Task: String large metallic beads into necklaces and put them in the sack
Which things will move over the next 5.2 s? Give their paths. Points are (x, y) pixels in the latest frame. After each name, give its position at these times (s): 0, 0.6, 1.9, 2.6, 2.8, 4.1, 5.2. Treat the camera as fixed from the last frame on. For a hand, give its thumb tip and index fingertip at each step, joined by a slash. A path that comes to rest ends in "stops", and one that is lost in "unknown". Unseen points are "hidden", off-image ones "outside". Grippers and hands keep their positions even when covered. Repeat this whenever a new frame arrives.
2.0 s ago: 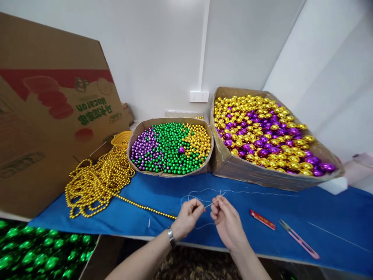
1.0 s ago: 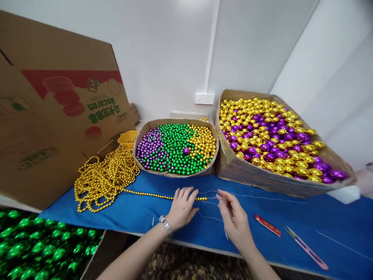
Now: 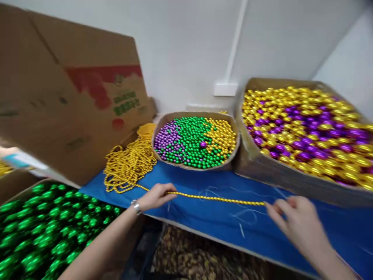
long gold bead chain: (129, 165) (141, 166) (139, 165) (138, 164) (135, 163) (175, 170) (175, 170)
short gold bead strand on thread: (219, 199) (207, 218) (206, 218) (230, 181) (235, 190) (313, 210) (313, 210)
pink thread snips: (358, 262) (358, 262) (358, 262) (358, 262) (358, 262) (345, 253) (256, 195)
left hand: (178, 197)/(179, 197) (173, 207)/(175, 207) (169, 205)/(172, 208) (190, 181)/(192, 181) (201, 180)/(200, 183) (180, 173)/(179, 175) (193, 180)/(193, 181)

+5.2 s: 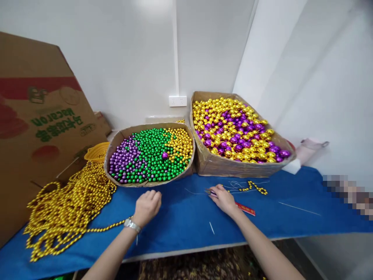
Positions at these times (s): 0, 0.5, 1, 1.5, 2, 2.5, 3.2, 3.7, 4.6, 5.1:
short gold bead strand on thread: (252, 186) (252, 186) (252, 186) (252, 186) (252, 186) (255, 191) (237, 193) stops
pink thread snips: (212, 192) (228, 240) outside (297, 278) (301, 267) (276, 219) (284, 224) (291, 230) stops
long beading needle: (299, 208) (299, 208) (299, 208) (299, 208) (299, 208) (299, 208) (259, 196) (226, 222) stops
left hand: (158, 197)/(159, 198) (207, 206)/(212, 204) (270, 264)/(273, 272) (268, 257)/(271, 266) (272, 257)/(276, 265) (216, 191)/(214, 187) (216, 209)/(217, 211) (217, 214)/(218, 214) stops
right hand: (210, 195)/(209, 190) (219, 236)/(219, 243) outside outside/(284, 272) (295, 270)/(289, 261) (275, 215)/(277, 210) (269, 208)/(266, 208) (238, 235)/(233, 237) (235, 235)/(230, 238) (235, 233)/(230, 236)

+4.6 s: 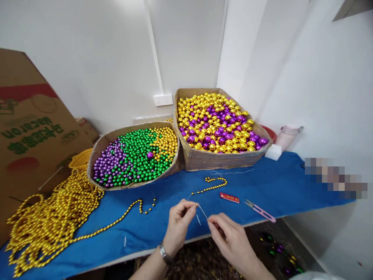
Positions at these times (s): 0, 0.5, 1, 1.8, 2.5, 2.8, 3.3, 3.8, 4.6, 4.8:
short gold bead strand on thread: (217, 185) (217, 186) (217, 186) (216, 186) (216, 186) (216, 185) (216, 186) (216, 186) (212, 168) (218, 176)
long beading needle: (205, 214) (204, 213) (204, 213) (203, 216) (201, 215) (203, 213) (203, 214) (202, 218) (270, 92) (253, 84)
left hand: (195, 206)/(199, 206) (195, 207)/(199, 207) (195, 207)/(198, 207) (197, 206)/(200, 207) (193, 201)/(199, 205) (198, 207)/(201, 203) (199, 209)/(202, 203) (198, 202)/(199, 207) (197, 187)/(198, 192) (198, 188)/(199, 191)
right hand: (211, 223)/(207, 226) (211, 221)/(207, 224) (211, 223)/(208, 226) (209, 223)/(205, 226) (208, 221)/(204, 224) (209, 220)/(206, 223) (210, 222)/(207, 225) (207, 224)/(203, 226) (249, 110)/(245, 113) (239, 100)/(234, 107)

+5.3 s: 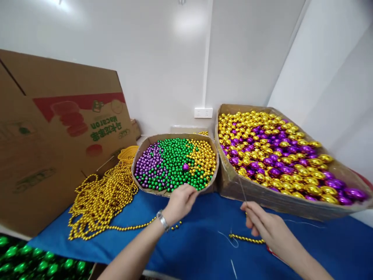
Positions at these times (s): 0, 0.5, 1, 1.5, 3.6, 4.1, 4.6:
long beading needle: (244, 194) (208, 206) (208, 206) (211, 208) hidden hidden (215, 212)
small green bead: hidden (191, 185) (192, 188) (202, 194) hidden hidden (225, 229)
left hand: (197, 194)/(199, 197) (190, 181)/(194, 182) (191, 184)/(194, 185) (201, 190)/(201, 188) (247, 174)/(249, 170) (199, 187)/(202, 176) (195, 177)/(196, 171)
right hand: (247, 209)/(241, 210) (227, 225)/(219, 220) stops

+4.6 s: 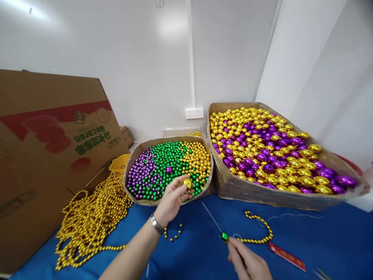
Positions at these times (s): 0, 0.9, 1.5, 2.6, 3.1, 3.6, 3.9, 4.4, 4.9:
long beading needle: (213, 219) (210, 232) (207, 234) hidden hidden (193, 226) (194, 225) (198, 226) (200, 227)
small green bead: (224, 236) (216, 243) (213, 244) hidden hidden (208, 249) (209, 247) (214, 247) (216, 246)
large gold bead: (187, 184) (194, 214) (191, 220) hidden hidden (201, 234) (201, 234) (206, 235) (208, 235)
small purple bead: hidden hidden hidden hidden hidden (165, 191) (181, 213) (185, 215) (189, 217)
left hand: (188, 185)/(189, 177) (197, 218)/(194, 208) (194, 226)/(190, 212) (182, 217)/(182, 204) (150, 186)/(148, 181) (163, 191)/(166, 188) (180, 213)/(181, 207) (185, 216)/(186, 208) (188, 215)/(190, 209)
right hand: (233, 249)/(225, 241) (225, 253)/(217, 241) (223, 256)/(215, 245) unknown

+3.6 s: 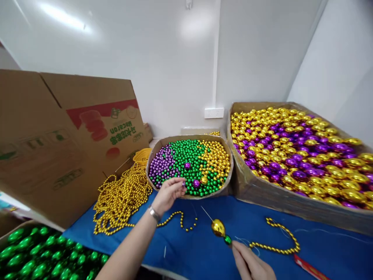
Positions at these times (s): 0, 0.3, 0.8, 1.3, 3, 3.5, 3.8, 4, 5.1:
long beading needle: (210, 219) (212, 218) (215, 220) (217, 222) (212, 226) (207, 231) (211, 234) (213, 236) (214, 238)
small green bead: (228, 240) (229, 238) (233, 240) (235, 241) (247, 248) stops
large gold bead: (218, 228) (219, 226) (223, 227) (225, 226) (248, 256) stops
small purple bead: (184, 184) (200, 204) (204, 207) (207, 210) hidden hidden hidden hidden hidden
extra-large green bead: hidden hidden hidden hidden hidden (139, 209) (189, 207) (192, 210) (191, 212)
left hand: (183, 183)/(185, 180) (200, 203)/(201, 199) (204, 207)/(205, 201) (207, 207)/(208, 203) unknown
right hand: (236, 254)/(228, 240) (238, 253)/(229, 241) (244, 257)/(233, 244) (247, 258)/(238, 246) (232, 247)/(224, 243) (230, 258)/(219, 248) (237, 265)/(224, 253) (238, 266)/(226, 253) (241, 270)/(229, 254)

